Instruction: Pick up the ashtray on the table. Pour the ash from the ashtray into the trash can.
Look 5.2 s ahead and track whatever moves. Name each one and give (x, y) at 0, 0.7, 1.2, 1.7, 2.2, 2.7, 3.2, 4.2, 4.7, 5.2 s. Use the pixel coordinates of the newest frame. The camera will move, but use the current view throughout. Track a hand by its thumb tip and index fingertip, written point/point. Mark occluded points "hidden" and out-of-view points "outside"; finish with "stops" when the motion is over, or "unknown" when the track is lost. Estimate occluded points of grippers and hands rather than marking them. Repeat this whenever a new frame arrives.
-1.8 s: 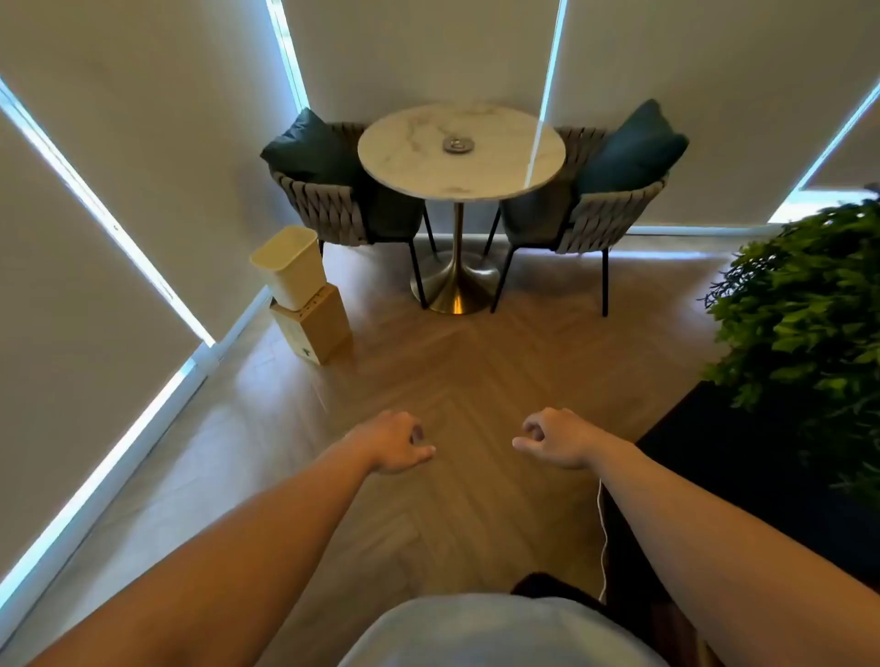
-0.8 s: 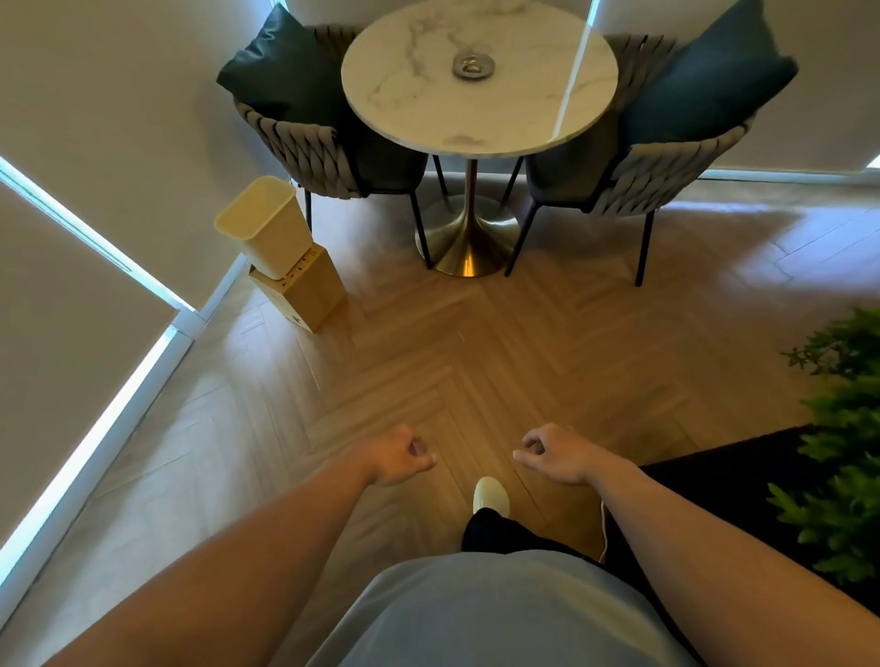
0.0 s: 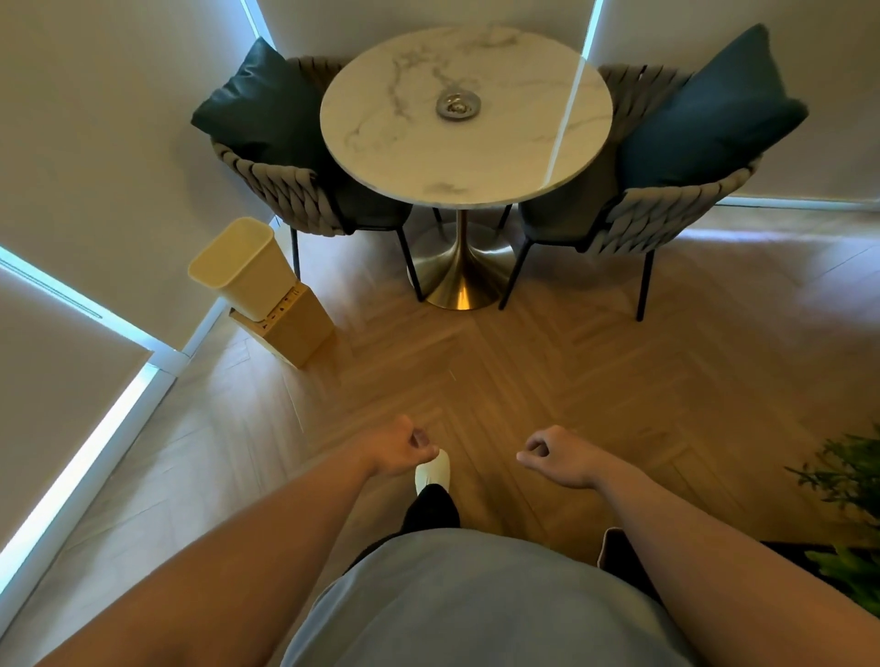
left hand: (440, 446)/(428, 448) (411, 308)/(408, 312) (418, 263)/(413, 271) (451, 205)/(443, 215) (454, 180)/(446, 192) (433, 144)/(426, 156) (423, 130)/(419, 143) (439, 102)/(432, 97) (446, 112)/(441, 88) (454, 110)/(445, 96)
right hand: (515, 454)/(527, 444) (472, 311)/(483, 315) (476, 260)/(485, 265) (500, 202)/(507, 208) (500, 175)/(507, 188) (476, 143)/(487, 155) (465, 131)/(476, 143) (473, 97)/(484, 97) (466, 108)/(477, 94) (464, 114)/(474, 97)

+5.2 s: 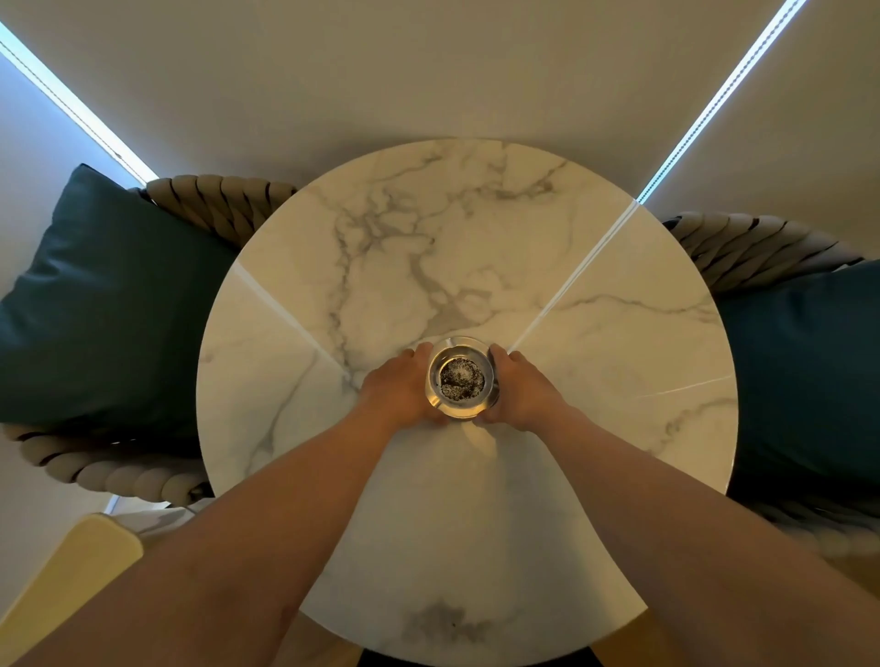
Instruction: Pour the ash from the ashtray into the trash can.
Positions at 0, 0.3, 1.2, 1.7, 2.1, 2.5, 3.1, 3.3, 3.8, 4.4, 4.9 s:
round metal ashtray: (461, 377) (462, 386) (470, 479) (452, 496) (438, 504) (425, 537) (497, 640) outside outside outside outside
left hand: (454, 424)/(434, 358) (460, 434)/(437, 363) (461, 578)/(444, 447) (434, 599)/(423, 448) (412, 606)/(414, 457) (395, 653)/(401, 492) outside/(463, 600) outside/(474, 655) outside outside outside
right hand: (474, 424)/(488, 360) (475, 437)/(491, 356) (491, 568)/(502, 435) (461, 594)/(489, 444) (440, 599)/(486, 447) (426, 638)/(478, 476) outside/(526, 582) outside/(537, 603) outside outside outside

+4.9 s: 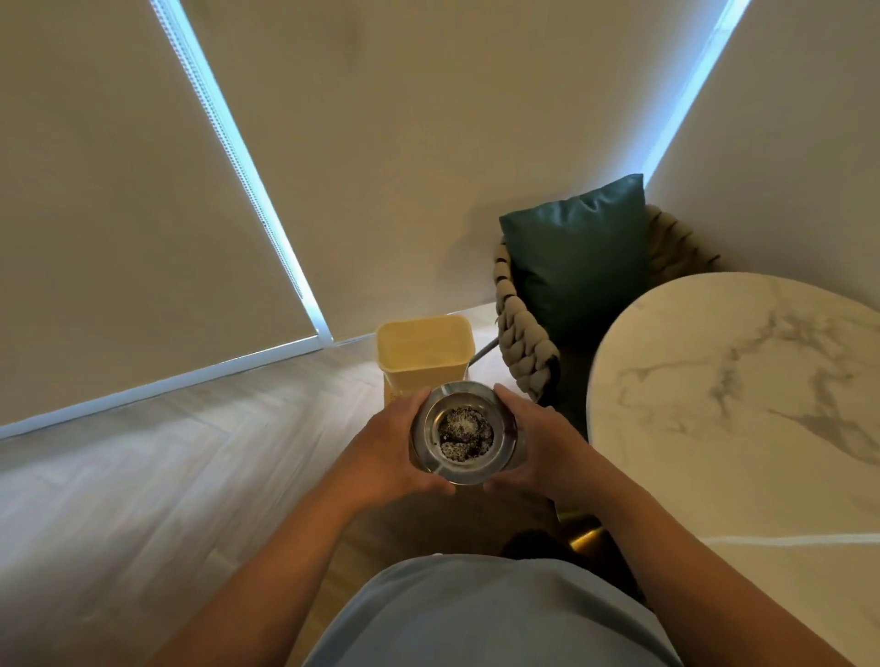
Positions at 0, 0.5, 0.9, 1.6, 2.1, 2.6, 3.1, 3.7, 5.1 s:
round metal ashtray: (463, 433) (436, 369) (449, 296) (426, 315) (424, 328) (425, 335) (427, 335) (435, 338) (430, 329)
left hand: (464, 491)/(453, 391) (443, 411)/(422, 336) (454, 329)/(423, 273) (426, 339)/(411, 297) (423, 351)/(409, 311) (426, 354)/(412, 315) (428, 353)/(411, 319) (406, 350)/(393, 310) (404, 370)/(389, 314)
right hand: (468, 477)/(475, 390) (453, 412)/(446, 336) (464, 323)/(457, 269) (434, 338)/(438, 295) (433, 351)/(435, 307) (447, 335)/(444, 333) (445, 336)/(446, 337) (453, 338)/(454, 341) (452, 338)/(450, 328)

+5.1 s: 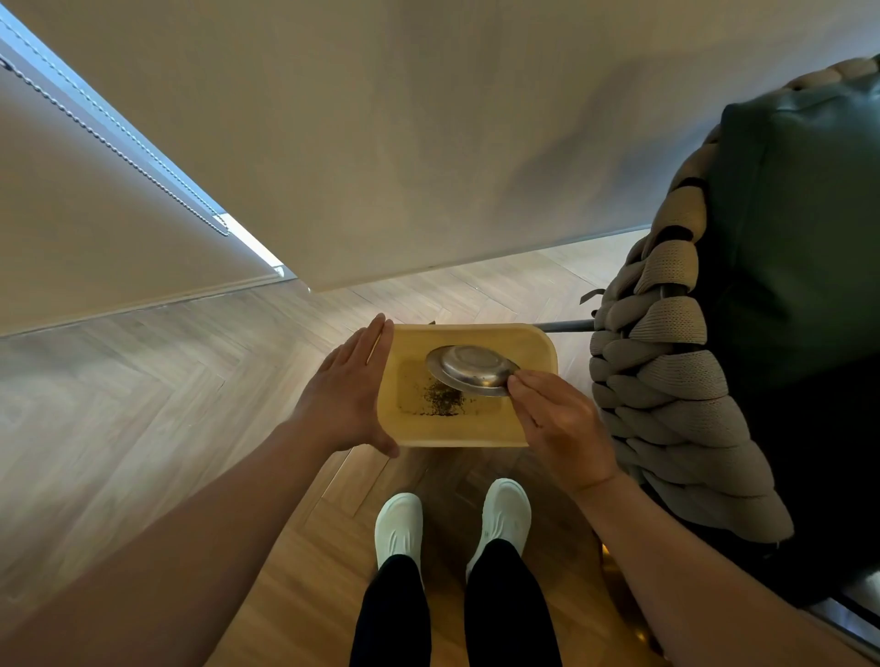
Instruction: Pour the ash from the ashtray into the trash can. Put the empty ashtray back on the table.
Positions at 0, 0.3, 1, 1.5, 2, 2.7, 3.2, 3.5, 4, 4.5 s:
round metal ashtray: (473, 370) (485, 371) (480, 380) (476, 383) (469, 385) (465, 387) (461, 386) (461, 391) (449, 459) outside
left hand: (407, 456)/(386, 318) (407, 456)/(386, 318) (410, 454)/(388, 320) (436, 442)/(414, 322) (461, 432)/(444, 339) (457, 435)/(444, 343) (456, 433)/(440, 343) (456, 443)/(440, 348) (430, 538)/(415, 395) outside/(358, 632)
right hand: (517, 399)/(516, 379) (521, 391)/(518, 387) (515, 395)/(514, 394) (514, 397)/(512, 401) (508, 400)/(505, 402) (468, 429)/(486, 348) (465, 437)/(496, 335) (469, 443)/(500, 340) (454, 540)/(491, 396) outside/(498, 566)

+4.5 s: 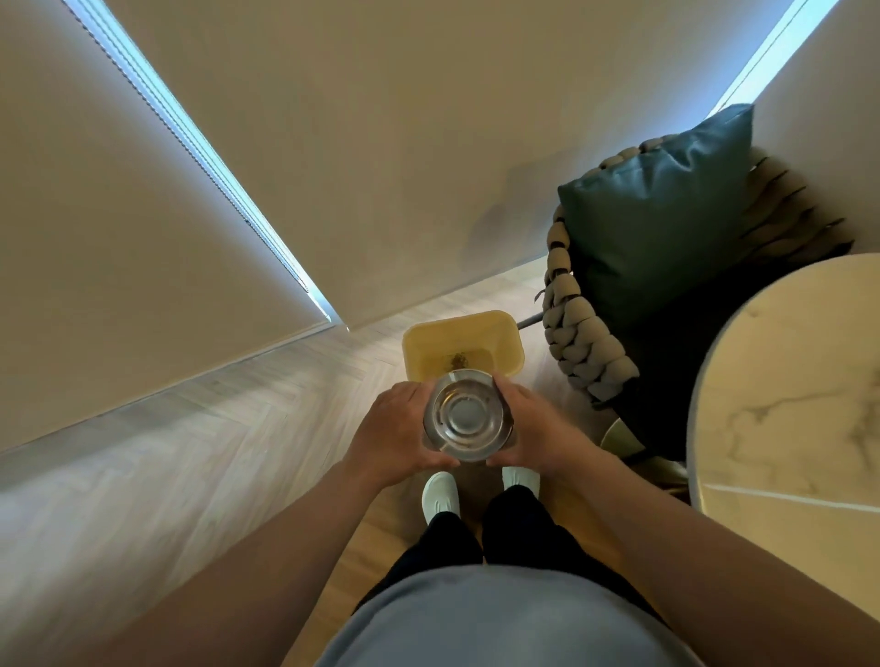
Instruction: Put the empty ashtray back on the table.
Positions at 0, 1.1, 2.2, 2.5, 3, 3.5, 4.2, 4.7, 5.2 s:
round metal ashtray: (467, 415) (523, 475) outside outside outside outside outside outside outside
left hand: (468, 462)/(445, 384) (508, 535)/(514, 437) outside outside outside outside outside outside outside
right hand: (478, 464)/(488, 367) (521, 527)/(563, 426) outside outside outside outside outside outside outside

